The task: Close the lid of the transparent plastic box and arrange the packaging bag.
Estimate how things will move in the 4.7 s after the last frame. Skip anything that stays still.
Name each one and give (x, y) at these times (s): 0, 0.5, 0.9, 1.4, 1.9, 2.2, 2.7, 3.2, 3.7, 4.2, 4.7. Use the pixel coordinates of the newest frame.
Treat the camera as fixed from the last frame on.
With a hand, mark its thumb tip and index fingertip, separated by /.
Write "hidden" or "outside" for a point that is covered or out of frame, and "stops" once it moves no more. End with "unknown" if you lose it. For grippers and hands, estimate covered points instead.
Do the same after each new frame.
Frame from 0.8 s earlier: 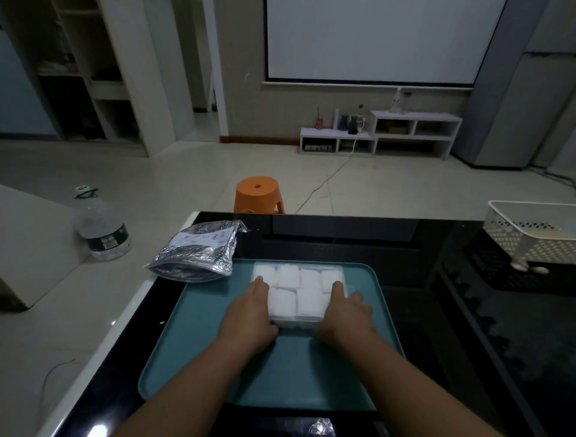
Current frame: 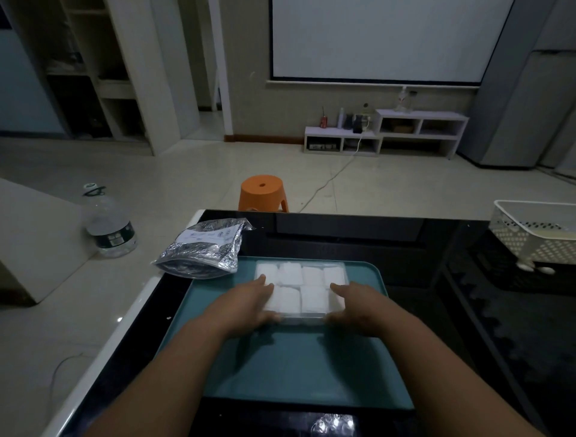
transparent plastic box of white pads: (301, 291) (300, 290) (314, 285) (338, 276) (330, 293) stops
silver foil packaging bag: (204, 248) (204, 248) (204, 248) (204, 248) (211, 243) (242, 224) (299, 232) (302, 252) (289, 246) (298, 244) (294, 256)
left hand: (282, 313)/(273, 284) (268, 285)/(268, 276) (261, 300)/(267, 298) (267, 287)/(267, 280) (237, 285)/(236, 256) (247, 260)/(251, 229) (292, 263)/(301, 253) (261, 245)/(258, 243) (253, 247)/(254, 232) (254, 268)/(257, 237) (247, 269)/(256, 236)
right hand: (325, 316)/(333, 278) (319, 307)/(332, 282) (311, 298)/(311, 289) (330, 289)/(336, 281) (315, 283)/(314, 277) (313, 265)/(329, 225) (329, 242)/(322, 237) (342, 230)/(337, 240) (335, 263)/(330, 251) (351, 269)/(332, 240) (348, 269)/(334, 256)

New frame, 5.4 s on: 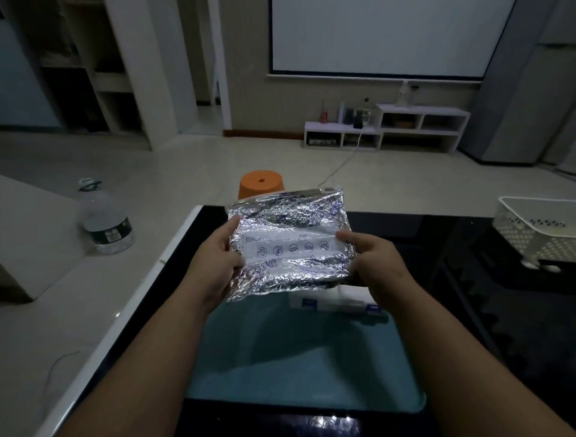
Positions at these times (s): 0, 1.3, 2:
silver foil packaging bag: (289, 243) (269, 233) (224, 260)
left hand: (246, 265)/(246, 214) (212, 263)/(219, 224) (194, 282)/(189, 261)
right hand: (355, 276)/(335, 238) (319, 254)/(319, 243) (262, 272)/(260, 269)

